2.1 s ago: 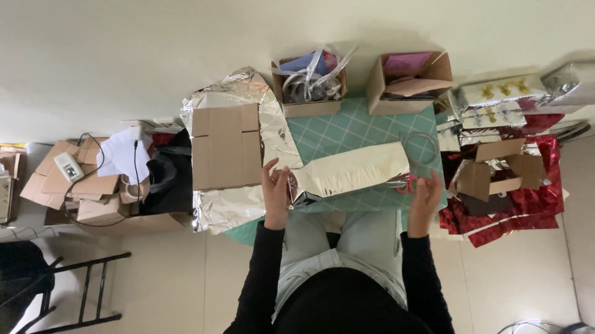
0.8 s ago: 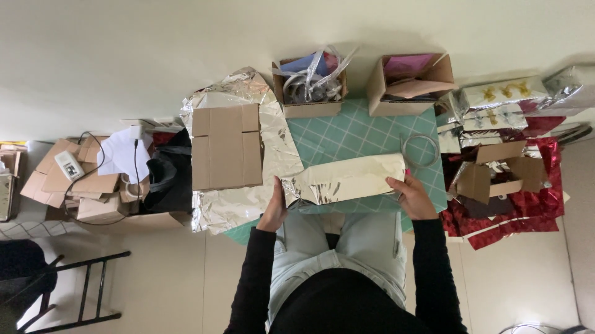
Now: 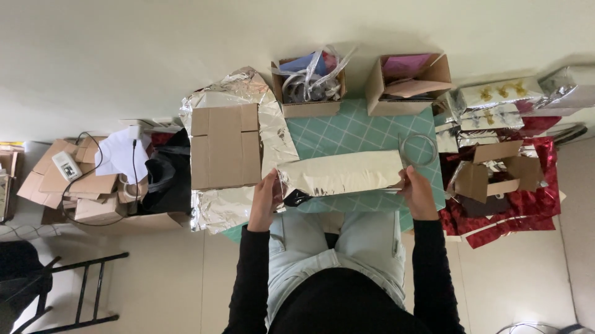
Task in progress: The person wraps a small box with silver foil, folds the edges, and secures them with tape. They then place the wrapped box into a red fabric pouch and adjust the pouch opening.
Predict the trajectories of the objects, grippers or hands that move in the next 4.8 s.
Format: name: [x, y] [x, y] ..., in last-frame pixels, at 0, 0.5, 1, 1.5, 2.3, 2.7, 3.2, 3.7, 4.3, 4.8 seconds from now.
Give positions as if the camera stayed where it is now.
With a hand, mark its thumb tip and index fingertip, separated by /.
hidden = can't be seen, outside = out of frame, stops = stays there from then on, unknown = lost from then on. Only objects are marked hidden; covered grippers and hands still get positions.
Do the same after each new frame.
left hand: [274, 169]/[282, 183] [269, 164]/[277, 170] [286, 199]/[280, 185] [290, 205]/[285, 187] [303, 199]/[307, 188] [297, 197]/[301, 191] [355, 210]/[357, 195] [379, 196]/[383, 185] [378, 192]/[383, 189] [378, 193]/[383, 190]
right hand: [409, 164]/[400, 177] [403, 155]/[400, 168] [391, 186]/[397, 190] [390, 195]/[408, 161] [382, 196]/[383, 186] [385, 196]/[387, 187] [388, 197]/[389, 186] [389, 196]/[392, 189] [393, 191]/[392, 188] [387, 189]/[389, 188]

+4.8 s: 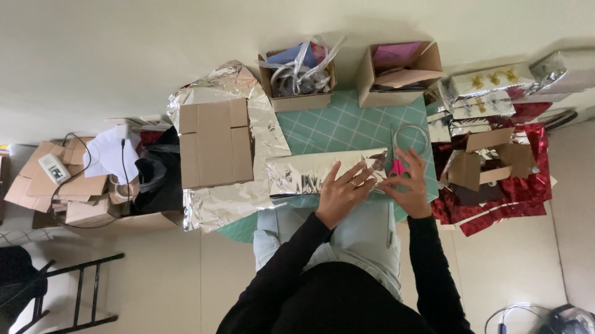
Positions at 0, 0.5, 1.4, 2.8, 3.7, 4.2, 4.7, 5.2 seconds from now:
left hand: [370, 185]/[375, 183] [370, 187]/[375, 181] [364, 150]/[363, 149] stops
right hand: [379, 181]/[381, 180] [414, 175]/[416, 172] [369, 151]/[369, 149] [378, 148]/[378, 143] [376, 148]/[375, 143] [380, 141]/[380, 138] [368, 151]/[370, 149] [379, 147]/[383, 148]

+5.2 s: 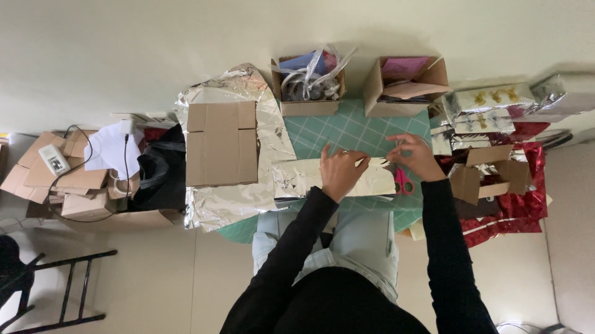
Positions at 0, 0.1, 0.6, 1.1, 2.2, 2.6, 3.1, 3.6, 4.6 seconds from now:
left hand: [367, 158]/[365, 158] [368, 158]/[365, 158] [362, 150]/[365, 134] [271, 196]/[262, 186] [282, 200]/[283, 195] [282, 202]/[281, 196] [280, 200]/[280, 196] [279, 200]/[280, 200] [289, 204]/[288, 196]
right hand: [384, 155]/[387, 157] [386, 154]/[388, 157] [405, 147]/[403, 145] [349, 170]/[352, 146] [299, 198]/[300, 194] [300, 198]/[299, 196] [301, 198]/[301, 195] [301, 199]/[298, 192] [299, 198]/[300, 198]

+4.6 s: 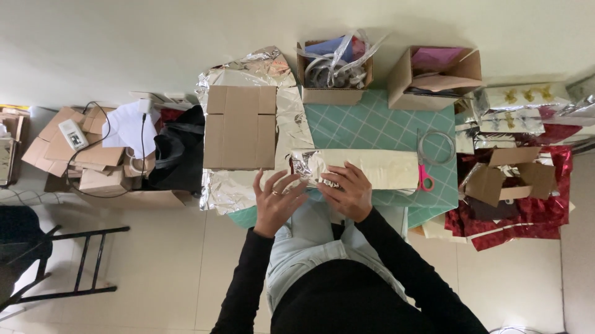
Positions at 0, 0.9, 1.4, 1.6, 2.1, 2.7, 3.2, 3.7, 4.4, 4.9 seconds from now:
small box wrapped in silver foil with red lining: [353, 170] [354, 170] [354, 169] [353, 168] [354, 168] [354, 169] [356, 170] [372, 161] [359, 176] [356, 177]
left hand: [307, 192]/[306, 184] [285, 160]/[279, 146] [314, 155]/[310, 144] [312, 153]/[312, 146] [311, 156]/[312, 151] [297, 153]/[304, 145] [271, 160]/[277, 152] [320, 170]/[324, 147] [364, 165]/[324, 131] [362, 167]/[333, 132]
right hand: [318, 187]/[319, 186] [321, 191]/[319, 184] [328, 146]/[329, 140] [322, 147]/[323, 144] [323, 147]/[323, 144] [321, 153]/[320, 146] [349, 195]/[338, 149] [400, 157]/[397, 142] [372, 154]/[361, 158] [378, 160]/[373, 147]

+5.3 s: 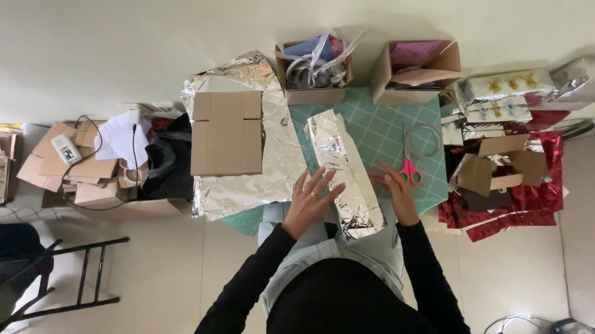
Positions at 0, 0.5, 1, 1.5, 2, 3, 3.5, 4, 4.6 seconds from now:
small box wrapped in silver foil with red lining: [345, 174] [360, 180] [361, 177] [350, 175] [353, 181] [356, 164] [354, 168] stops
left hand: [324, 191]/[345, 184] [353, 211]/[344, 168] [344, 211]/[329, 147] [345, 213]/[310, 152] [342, 215]/[318, 153] [329, 182]/[315, 134] [345, 196]/[316, 145] [355, 194]/[322, 148] [355, 191]/[346, 161]
right hand: [385, 175]/[378, 160] [402, 191]/[397, 172] [376, 207]/[392, 171] [368, 203]/[377, 175] [359, 163]/[355, 116] [373, 181]/[375, 157] [354, 193]/[372, 171] [369, 191]/[374, 169] [378, 195]/[381, 168]

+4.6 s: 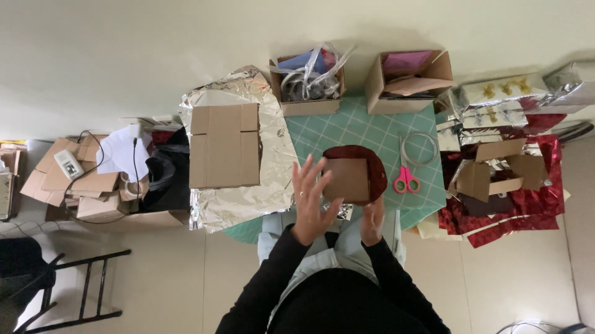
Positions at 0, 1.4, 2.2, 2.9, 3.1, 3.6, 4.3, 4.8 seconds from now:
left hand: [346, 201]/[337, 171] [371, 164]/[377, 160] [336, 200]/[338, 169] [345, 209]/[315, 157] [346, 210]/[318, 158] stops
right hand: [373, 204]/[375, 176] [352, 199]/[366, 174] [355, 200]/[364, 178] [346, 161]/[332, 136] [333, 156]/[327, 156] [329, 153]/[336, 153] [362, 153]/[361, 142] [357, 148]/[366, 151]

